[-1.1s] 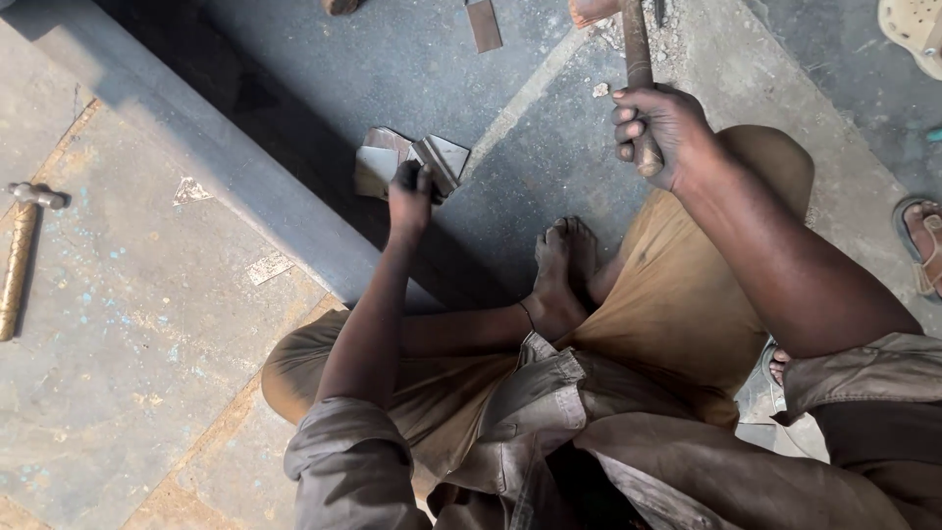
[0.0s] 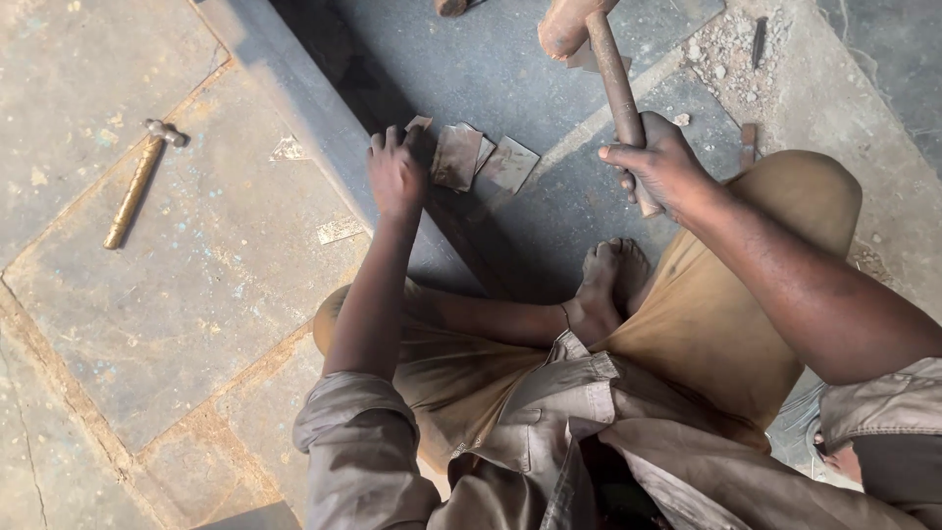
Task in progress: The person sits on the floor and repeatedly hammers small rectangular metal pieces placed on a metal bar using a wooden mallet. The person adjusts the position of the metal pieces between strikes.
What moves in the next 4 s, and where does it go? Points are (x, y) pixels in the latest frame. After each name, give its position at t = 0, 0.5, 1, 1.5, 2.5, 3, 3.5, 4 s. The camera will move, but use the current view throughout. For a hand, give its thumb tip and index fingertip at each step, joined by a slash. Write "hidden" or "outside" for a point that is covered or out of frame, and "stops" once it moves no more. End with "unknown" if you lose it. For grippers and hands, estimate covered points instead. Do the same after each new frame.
wooden mallet: (608, 62) (558, 96) (540, 251) (480, 115) (487, 95) (451, 159) (485, 153) (505, 138)
small rectangular metal piece: (418, 135) (376, 197) (389, 174) (391, 168) (389, 167) (385, 166) (385, 166) (407, 181)
left hand: (411, 151)/(416, 130) (336, 181)/(301, 177) (363, 149)/(324, 136) (368, 149)/(333, 136) (362, 147)/(328, 129) (358, 145)/(323, 130) (359, 144)/(322, 132) (414, 186)/(401, 172)
right hand: (601, 152)/(618, 143) (510, 233)/(514, 211) (462, 218)/(475, 202) (491, 212)/(504, 206) (469, 195)/(477, 195) (484, 229)/(488, 224) (496, 241)/(502, 240) (518, 250)/(528, 255)

